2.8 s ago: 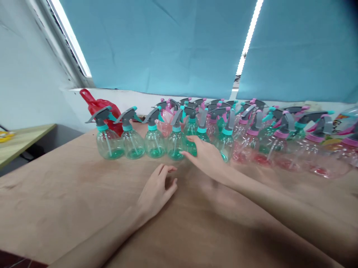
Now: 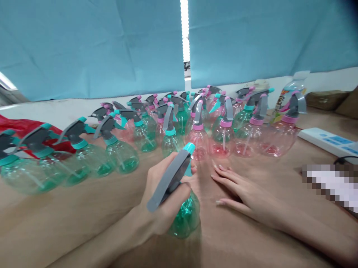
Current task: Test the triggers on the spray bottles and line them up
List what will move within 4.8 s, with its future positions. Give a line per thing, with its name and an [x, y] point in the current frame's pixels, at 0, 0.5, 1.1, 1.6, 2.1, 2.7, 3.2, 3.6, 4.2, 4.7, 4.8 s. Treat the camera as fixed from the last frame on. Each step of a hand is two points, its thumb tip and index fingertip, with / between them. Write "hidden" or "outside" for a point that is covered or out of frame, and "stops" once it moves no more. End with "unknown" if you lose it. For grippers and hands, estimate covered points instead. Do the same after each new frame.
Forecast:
left hand: [187, 184]/[188, 182] [189, 180]/[191, 170] [189, 176]/[193, 166] [191, 175]/[193, 158] [191, 182]/[193, 155] [190, 178]/[192, 166] [192, 177]/[194, 157] [190, 179]/[192, 158] [189, 179]/[195, 162] [188, 180]/[192, 162] [189, 179]/[191, 161]

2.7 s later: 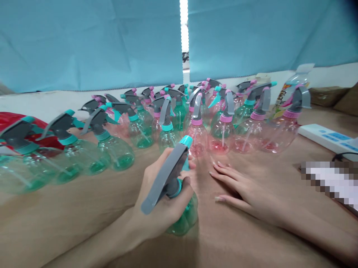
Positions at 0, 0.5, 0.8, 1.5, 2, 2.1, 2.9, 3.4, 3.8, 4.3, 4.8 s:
left hand: [188, 176]/[190, 163] [190, 175]/[192, 154] [188, 177]/[189, 155] [187, 177]/[193, 159] [186, 179]/[190, 159] [187, 177]/[189, 158] [185, 176]/[188, 164] [186, 176]/[189, 163] [186, 179]/[188, 159] [187, 177]/[191, 163] unknown

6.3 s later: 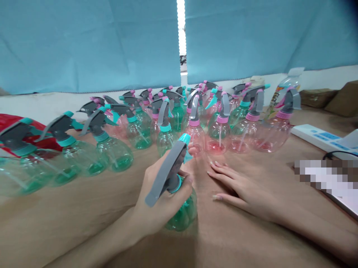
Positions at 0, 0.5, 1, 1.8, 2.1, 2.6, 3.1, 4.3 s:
darker green spray bottle with grey trigger head: [178, 195] [178, 195] [178, 197] [172, 199] [144, 197] [138, 157] [138, 150] [139, 144]
green spray bottle with grey trigger head: [166, 138] [166, 138] [166, 138] [166, 138] [166, 138] [166, 138] [166, 138] [169, 153]
left hand: [188, 175]/[192, 155] [186, 177]/[191, 158] [187, 175]/[189, 163] [196, 174]/[184, 140] [138, 190]/[131, 156] [111, 199]/[118, 193] [110, 198]/[118, 194] [152, 170]/[150, 162]
right hand: [215, 197]/[208, 172] [215, 197]/[207, 172] [215, 198]/[206, 174] [174, 222]/[178, 186] [142, 210]/[152, 180] [134, 166]/[145, 149] [138, 158]/[146, 140] [163, 156]/[172, 142]

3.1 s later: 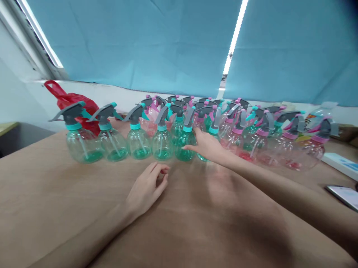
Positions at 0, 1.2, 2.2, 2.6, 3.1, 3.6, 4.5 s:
green spray bottle with grey trigger head: [211, 138] [216, 149] [249, 175] [249, 171] [252, 170] [243, 173] [247, 168]
left hand: [165, 175]/[169, 174] [209, 157]/[205, 151] [248, 154]/[253, 139] [249, 154]/[250, 146] [250, 153]/[250, 150] [240, 155]/[241, 156] [245, 154]/[247, 142]
right hand: [185, 148]/[191, 135] [212, 149]/[216, 140] [254, 205]/[240, 178] [254, 202]/[240, 175] [256, 198]/[243, 175] [256, 197]/[243, 176] unknown

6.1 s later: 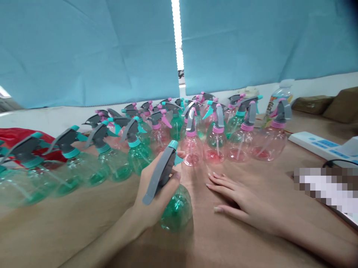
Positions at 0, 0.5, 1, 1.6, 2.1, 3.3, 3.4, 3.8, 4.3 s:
left hand: [178, 175]/[183, 157] [177, 174]/[180, 171] unknown

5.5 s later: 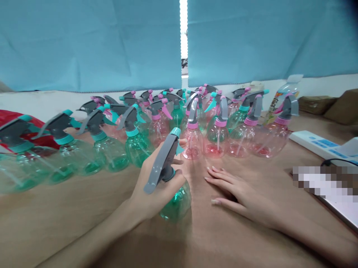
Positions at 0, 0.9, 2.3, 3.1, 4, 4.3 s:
green spray bottle with grey trigger head: [173, 189] [173, 189] [173, 189] [173, 192] [176, 198] [169, 199]
left hand: [182, 173]/[187, 150] [179, 171]/[182, 159] [185, 170]/[186, 149] [182, 173]/[183, 161] [193, 172]/[189, 155] [194, 178]/[181, 136]
right hand: [214, 204]/[204, 179] [214, 203]/[205, 179] [215, 204]/[205, 179] [215, 203]/[204, 178] [194, 224]/[186, 178] [167, 218]/[171, 179]

